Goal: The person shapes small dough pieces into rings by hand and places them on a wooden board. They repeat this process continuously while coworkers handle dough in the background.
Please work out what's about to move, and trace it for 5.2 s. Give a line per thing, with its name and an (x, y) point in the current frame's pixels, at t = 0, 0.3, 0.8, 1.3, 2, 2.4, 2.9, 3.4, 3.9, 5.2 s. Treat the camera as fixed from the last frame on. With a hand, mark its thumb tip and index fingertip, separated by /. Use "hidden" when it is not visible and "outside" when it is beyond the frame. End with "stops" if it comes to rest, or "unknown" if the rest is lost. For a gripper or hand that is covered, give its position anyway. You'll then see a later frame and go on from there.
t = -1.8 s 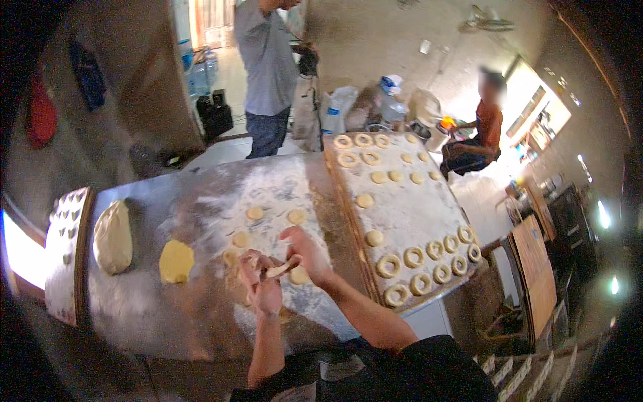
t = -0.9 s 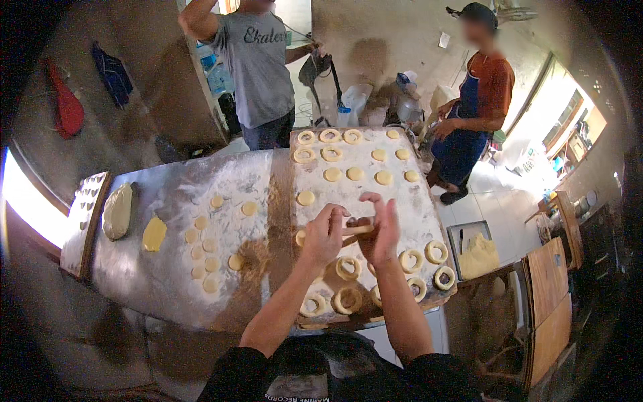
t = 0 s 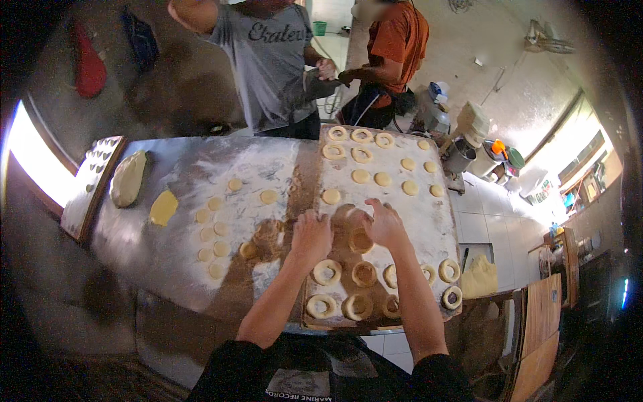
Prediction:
small dough piece: (331, 196) (317, 199) (240, 212) (201, 206) (229, 239) (310, 255) (399, 247) (392, 240) stops
small dough piece: (248, 249) (248, 249) (248, 249) (248, 249) (248, 249) (248, 249) (248, 249) (248, 249) (248, 249) (192, 245)
small dough piece: (296, 235) (286, 234) (258, 234) (235, 232) stops
left hand: (333, 232)/(329, 213) (293, 240)/(289, 223) (234, 222)/(231, 219) (201, 216)/(195, 201) (217, 223)/(224, 223) (291, 229)/(302, 229) (400, 224)/(390, 217) (387, 243)/(383, 214) (289, 242)/(284, 226) (193, 250)/(194, 242)
right hand: (361, 219)/(370, 199) (314, 197)/(315, 187) (245, 213)/(249, 205) (208, 206)/(215, 189) (217, 225)/(225, 205) (318, 234)/(311, 220) (413, 218)/(400, 212) (389, 240)/(411, 218) (300, 244)/(301, 232) (209, 241)/(216, 233)

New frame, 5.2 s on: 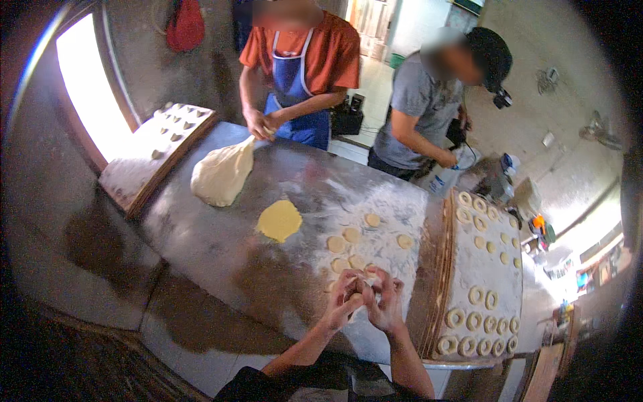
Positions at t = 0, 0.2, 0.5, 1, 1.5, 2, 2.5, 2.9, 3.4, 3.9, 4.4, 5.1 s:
small dough piece: (366, 286) (373, 289) (404, 298) (474, 298) (465, 292) (461, 292) stops
small dough piece: (372, 270) (372, 270) (372, 270) (372, 270) (372, 270) (372, 270) (369, 276) (369, 275) (370, 274) (465, 295) (527, 308) (508, 303)
left hand: (358, 290)/(359, 281) (364, 282)/(366, 279) (394, 286)/(394, 282) (456, 277)/(454, 276) (455, 264)/(451, 245) (431, 287)/(434, 257) (362, 284)/(354, 283) (370, 282)/(366, 270) (352, 265)/(357, 256) (441, 275)/(441, 270) (513, 295)/(510, 290) (496, 301)/(498, 280)
right hand: (380, 282)/(373, 272) (391, 292)/(379, 271) (422, 279)/(409, 265) (471, 285)/(466, 270) (475, 262)/(486, 249) (453, 282)/(467, 257) (368, 274)/(368, 265) (372, 266)/(378, 251) (374, 267)/(373, 245) (472, 280)/(457, 263) (525, 298)/(524, 280) (493, 303)/(511, 288)

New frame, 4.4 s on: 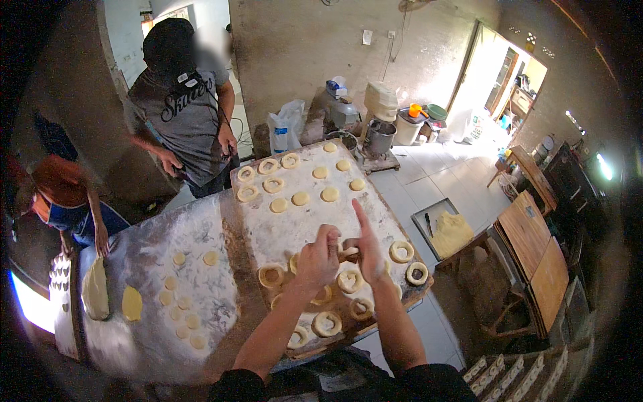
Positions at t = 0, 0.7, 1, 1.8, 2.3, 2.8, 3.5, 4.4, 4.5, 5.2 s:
small dough piece: (349, 251) (362, 238) stops
small dough piece: (357, 184) (357, 184) (357, 184) (186, 269) (171, 286) (144, 301) (170, 313) (385, 229) (385, 219) (383, 223)
small dough piece: (330, 194) (330, 194) (331, 193) (217, 289) (209, 307) stops
left hand: (338, 236)/(334, 232) (356, 240)/(343, 217) (341, 202)/(326, 193) (222, 296)/(222, 284) (181, 295)/(180, 294) (156, 306)/(153, 299) (159, 304)/(169, 299) (369, 209)/(368, 206) (387, 202)/(382, 196) (357, 224)/(351, 199)
right hand: (355, 231)/(351, 205) (362, 241)/(377, 209) (364, 215)/(371, 196) (191, 264)/(193, 257) (186, 284)/(184, 274) (158, 300)/(154, 283) (164, 296)/(166, 285) (399, 203)/(388, 195) (395, 195)/(387, 190) (366, 217)/(374, 197)

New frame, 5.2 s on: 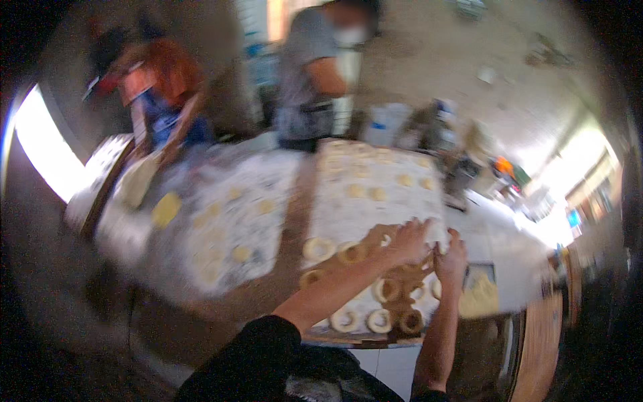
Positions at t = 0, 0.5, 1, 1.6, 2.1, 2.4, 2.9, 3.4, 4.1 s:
small dough piece: (241, 253) (244, 255) (207, 241) (202, 238) (286, 237) (339, 216) (323, 217) stops
small dough piece: (378, 194) (378, 194) (378, 194) (378, 194) (378, 194) (378, 194) (378, 194) (386, 197) (222, 220)
left hand: (416, 247)/(422, 221) (235, 266)/(233, 261) (213, 246)/(209, 235) (213, 237)/(219, 232) (291, 220)/(294, 219) (331, 204)/(330, 200) (319, 215)/(309, 190) (370, 194)/(364, 186) (228, 241)/(226, 237)
right hand: (427, 244)/(442, 229) (242, 251)/(246, 242) (222, 234)/(222, 216) (208, 230)/(216, 218) (322, 215)/(311, 203) (357, 195)/(343, 189) (331, 211)/(345, 187) (383, 195)/(392, 190) (230, 222)/(234, 210)

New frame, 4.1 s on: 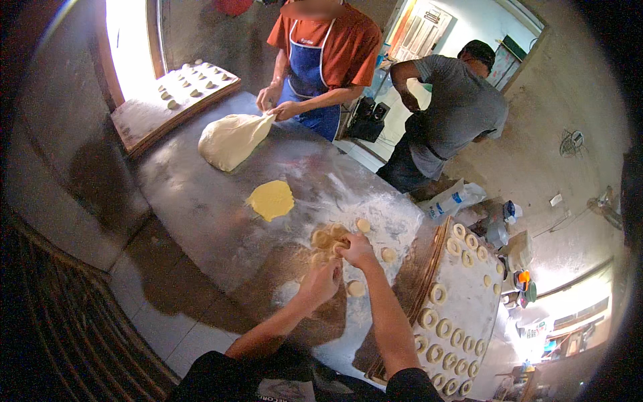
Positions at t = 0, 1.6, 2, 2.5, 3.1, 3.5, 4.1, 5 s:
small dough piece: (340, 247) (424, 304) (473, 309) (449, 302) stops
small dough piece: (356, 288) (356, 288) (356, 288) (356, 288) (348, 288) (353, 276) (336, 276) (459, 320)
left hand: (339, 272)/(336, 266) (406, 271)/(410, 277) (470, 291)/(464, 290) (446, 295)/(447, 271) (340, 287)/(335, 278) (347, 280)/(347, 272) (334, 254)/(341, 249) (465, 307)/(465, 304)
right hand: (337, 248)/(346, 237) (435, 287)/(429, 269) (486, 298)/(477, 285) (446, 297)/(467, 283) (353, 287)/(349, 276) (354, 279)/(363, 266) (355, 263)/(357, 247) (488, 316)/(479, 298)

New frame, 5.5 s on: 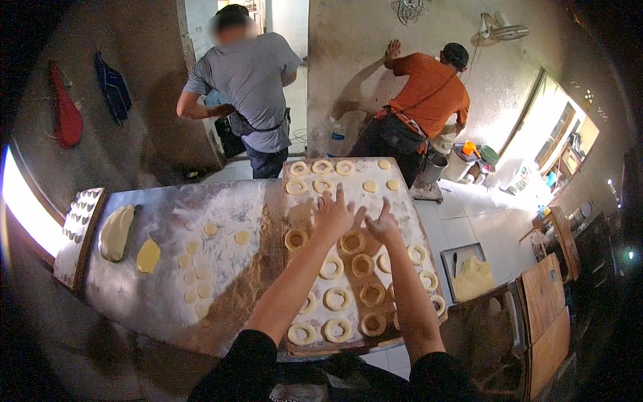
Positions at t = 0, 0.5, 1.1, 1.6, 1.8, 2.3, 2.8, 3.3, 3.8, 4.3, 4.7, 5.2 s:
small dough piece: (205, 289) (201, 292) (197, 295) (169, 279) (168, 281) (235, 277) (366, 245) (382, 235) (368, 238) (351, 241) stops
small dough piece: (202, 311) (202, 311) (202, 311) (202, 311) (202, 311) (202, 311) (202, 311) (199, 311) (196, 311) (193, 312) (168, 306) (164, 300)
left hand: (356, 209)/(342, 186) (342, 240)/(342, 213) (199, 301)/(199, 298) (181, 286)/(174, 274) (180, 282)/(170, 270) (235, 263)/(243, 262) (367, 223)/(366, 225) (382, 210)/(371, 200) (303, 248)/(296, 224) (192, 319)/(191, 315) (169, 306)/(166, 298) (167, 290)/(167, 284)
right hand: (360, 216)/(380, 201) (353, 235)/(367, 208) (207, 292)/(210, 279) (182, 273)/(182, 257) (187, 275)/(187, 264) (252, 247)/(242, 238) (389, 220)/(378, 211) (385, 214)/(409, 201) (306, 245)/(310, 230) (200, 313)/(200, 302) (174, 296)/(172, 278) (168, 306)/(164, 280)

